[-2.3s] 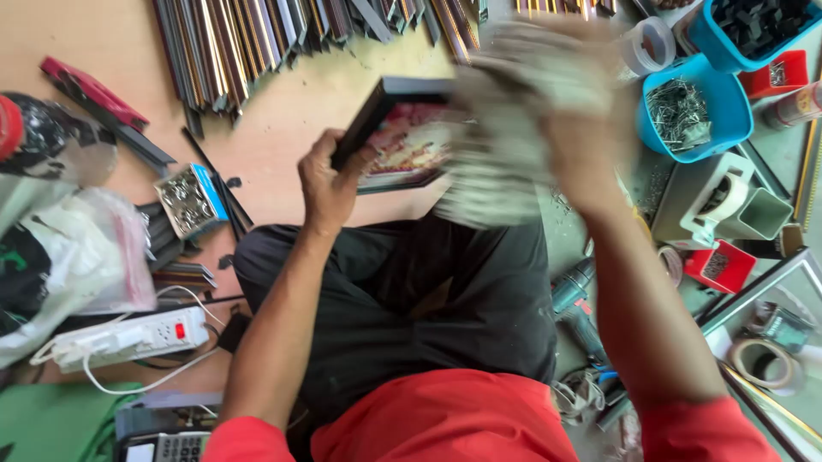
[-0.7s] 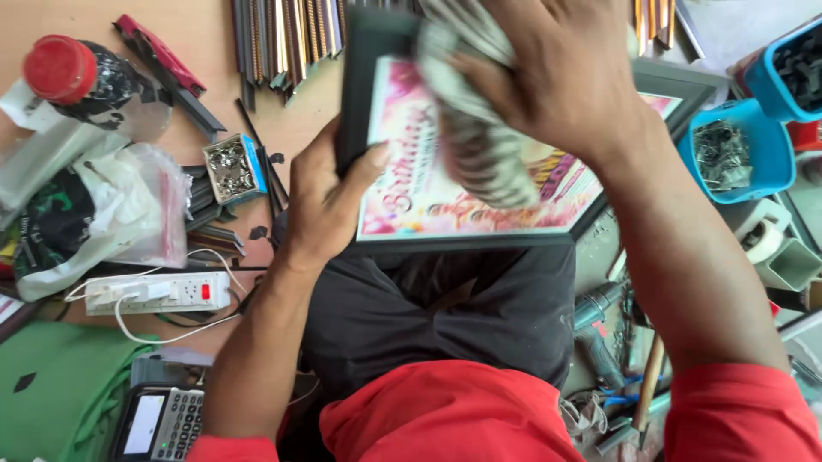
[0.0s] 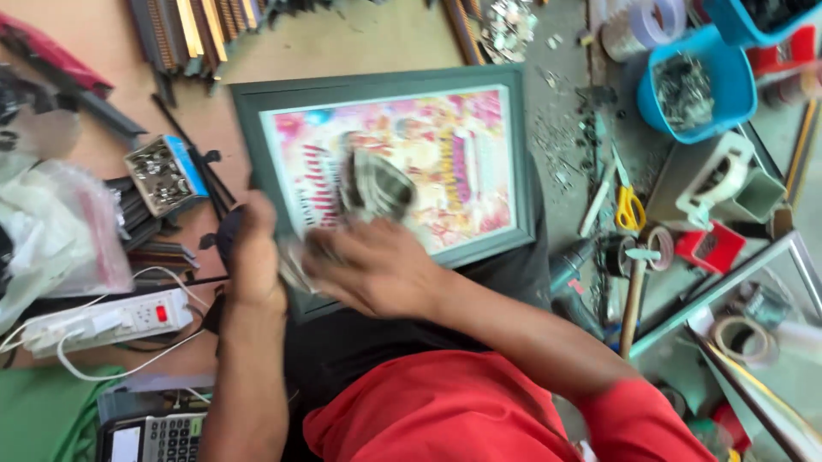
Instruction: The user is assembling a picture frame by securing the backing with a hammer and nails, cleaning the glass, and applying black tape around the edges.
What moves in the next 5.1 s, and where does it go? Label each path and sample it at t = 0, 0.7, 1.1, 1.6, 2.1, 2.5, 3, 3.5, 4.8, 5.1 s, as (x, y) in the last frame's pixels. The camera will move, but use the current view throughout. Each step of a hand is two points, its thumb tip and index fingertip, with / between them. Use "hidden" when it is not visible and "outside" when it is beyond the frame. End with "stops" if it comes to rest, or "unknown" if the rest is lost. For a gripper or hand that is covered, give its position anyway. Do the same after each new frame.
black picture frame with birthday print: (392, 180) (384, 170) (384, 148) (342, 117) (388, 162) (381, 169) (388, 179) (387, 186) (382, 182) (382, 182)
checkered cleaning cloth: (366, 199) (546, 205) (586, 360) stops
roll of black tape: (619, 255) (619, 255) (619, 255) (619, 255) (642, 262) (594, 162) (570, 174) (465, 119) (421, 124) (422, 125)
hammer with wooden handle: (633, 298) (633, 298) (683, 289) (666, 310) hidden hidden hidden hidden (584, 277) (584, 277)
left hand: (252, 194)/(280, 158) (305, 223)/(270, 165) (260, 161)/(263, 139) (227, 137)/(234, 130) (278, 171)/(285, 170) (251, 185)/(276, 189) (248, 185)/(283, 190) (258, 195)/(286, 201) (385, 139)/(402, 125) (369, 138)/(398, 132)
right hand: (319, 289)/(308, 258) (531, 224)/(543, 219) (638, 281)/(653, 276) (664, 302)/(683, 295) (633, 272)/(645, 267) (648, 164)/(616, 177) (659, 167)/(600, 210) (491, 70)/(488, 117) (405, 108)/(413, 104) (430, 68)/(392, 96)

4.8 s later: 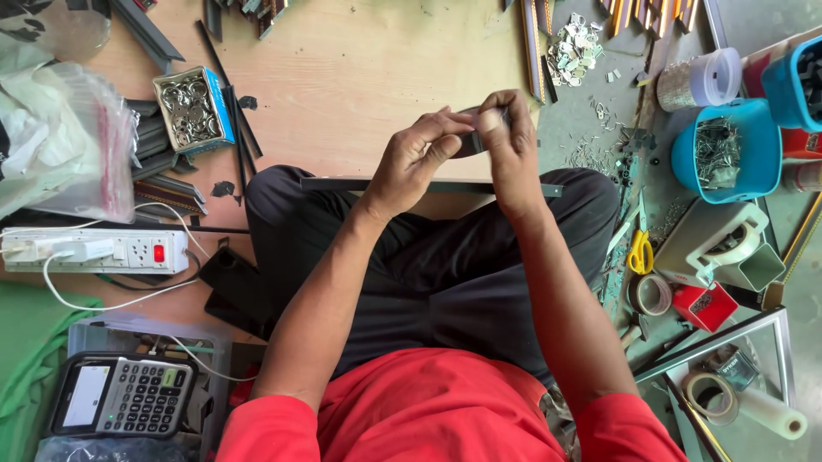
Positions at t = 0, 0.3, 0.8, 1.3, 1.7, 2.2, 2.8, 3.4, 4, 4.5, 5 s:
roll of black tape: (473, 132) (476, 133) (465, 135) (465, 132) (461, 135) (463, 132) (458, 104) (445, 112) (441, 114) (461, 139) (453, 155)
left hand: (459, 143)/(475, 132) (448, 139)/(471, 139) (452, 147)/(479, 122) (451, 154)/(471, 133) (453, 151)/(466, 147) (447, 153)/(464, 150) (455, 143)/(469, 104) (474, 149)/(472, 103) (469, 141)/(454, 80) (467, 112)/(455, 107) (265, 153)/(261, 150)
right hand: (487, 117)/(484, 113) (529, 85)/(473, 100) (509, 95)/(477, 123) (515, 88)/(484, 114) (510, 93)/(482, 118) (511, 90)/(483, 120) (512, 102)/(515, 88) (486, 128)/(487, 116) (479, 144)/(483, 143) (453, 159)/(461, 109) (463, 167)/(476, 149)

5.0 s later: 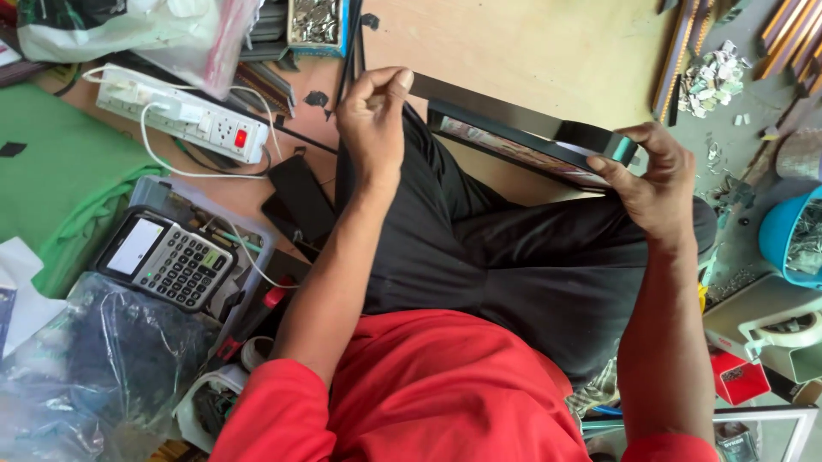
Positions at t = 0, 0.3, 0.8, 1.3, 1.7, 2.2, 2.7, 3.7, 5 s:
black picture frame with birthday print: (533, 150) (533, 150) (521, 148) (517, 151) (517, 139) (512, 137) (518, 131) (524, 131) (568, 133)
roll of black tape: (596, 144) (609, 149) (618, 152) (610, 149) (603, 131) (597, 140) (589, 142) (612, 132) (755, 188)
left hand: (407, 74)/(402, 71) (411, 83)/(419, 86) (412, 86)/(420, 89) (421, 89)/(428, 94) (420, 88)/(428, 93) (428, 96)/(432, 95) (468, 108)/(381, 71) (452, 102)/(441, 84) (478, 108)/(489, 65)
right hand: (590, 161)/(613, 148) (607, 160)/(627, 145) (604, 156)/(636, 126) (580, 149)/(603, 129) (573, 132)/(595, 117) (571, 143)/(584, 121) (562, 148)/(578, 119) (582, 139)/(595, 111) (706, 184)/(716, 167)

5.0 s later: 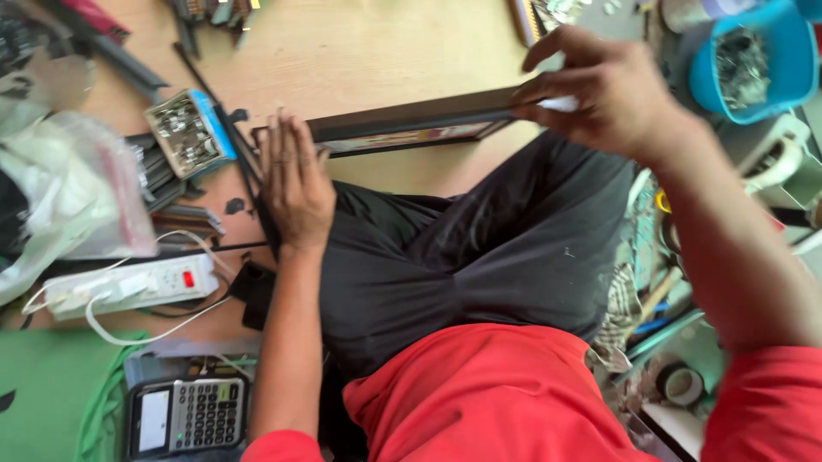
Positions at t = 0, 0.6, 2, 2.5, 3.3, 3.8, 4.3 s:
black picture frame with birthday print: (398, 131) (417, 124) (403, 126) (398, 122) (407, 110) (371, 112) (374, 114)
left hand: (323, 148)/(295, 117) (321, 148)/(295, 119) (456, 148)/(447, 99) (517, 128)/(531, 85) (320, 128)/(276, 99) (239, 115)/(210, 107) (260, 108)/(271, 123)
right hand: (525, 113)/(519, 97) (531, 110)/(548, 101) (532, 109)/(538, 98) (528, 113)/(546, 86) (531, 102)/(525, 86) (520, 98)/(516, 88) (492, 102)/(499, 94)

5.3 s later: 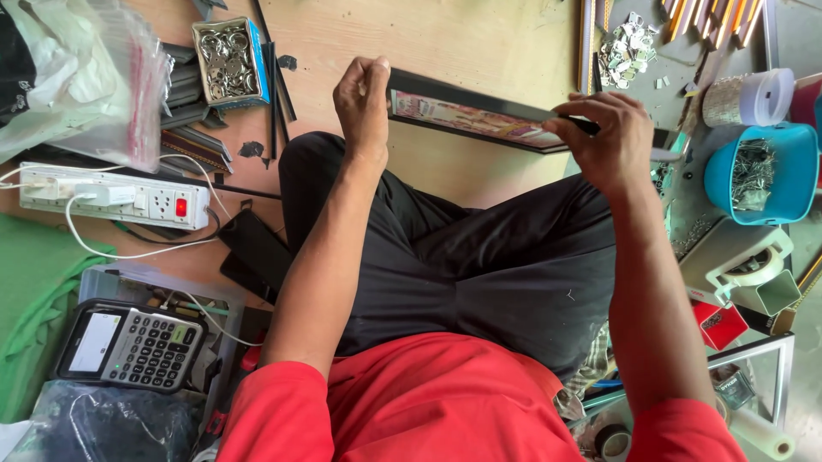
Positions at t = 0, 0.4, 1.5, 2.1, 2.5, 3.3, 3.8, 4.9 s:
black picture frame with birthday print: (478, 114) (472, 111) (489, 112) (494, 115) (500, 119) (498, 123) (518, 128) (500, 142)
roll of black tape: (652, 146) (652, 146) (652, 146) (652, 146) (652, 146) (678, 142) (680, 153) (518, 91)
left hand: (383, 60)/(385, 87) (385, 50)/(386, 79) (371, 56)/(383, 61) (358, 68)/(357, 22) (361, 69)/(362, 22) (371, 56)/(395, 66) (487, 108)/(492, 92) (451, 101)/(446, 82)
right hand: (550, 125)/(565, 114) (527, 111)/(536, 96) (427, 96)/(436, 85) (383, 82)/(377, 64) (387, 86)/(384, 70) (638, 134)/(638, 117) (637, 147)/(653, 126) (534, 123)/(542, 103)

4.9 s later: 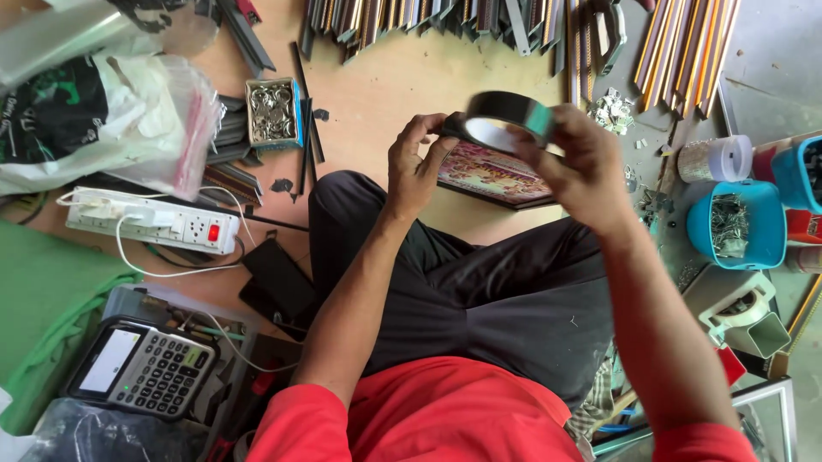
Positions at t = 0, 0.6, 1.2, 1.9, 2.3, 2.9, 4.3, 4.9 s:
black picture frame with birthday print: (495, 169) (510, 165) (497, 160) (496, 157) (491, 159) (523, 166) (562, 161) (555, 151)
roll of black tape: (509, 122) (594, 144) (568, 137) (570, 138) (575, 141) (617, 137) (745, 190) (722, 184)
left hand: (454, 135)/(449, 120) (454, 136)/(454, 122) (457, 138)/(458, 122) (439, 111)/(469, 108) (446, 113)/(459, 127) (500, 156)/(509, 117) (527, 165)/(542, 132) (631, 188)/(665, 154)
right hand: (523, 146)/(528, 132) (551, 157)/(547, 125) (525, 151)/(537, 136) (533, 148)/(540, 132) (535, 147)/(541, 133) (559, 139)/(568, 119) (664, 193)/(673, 182) (645, 188)/(675, 178)

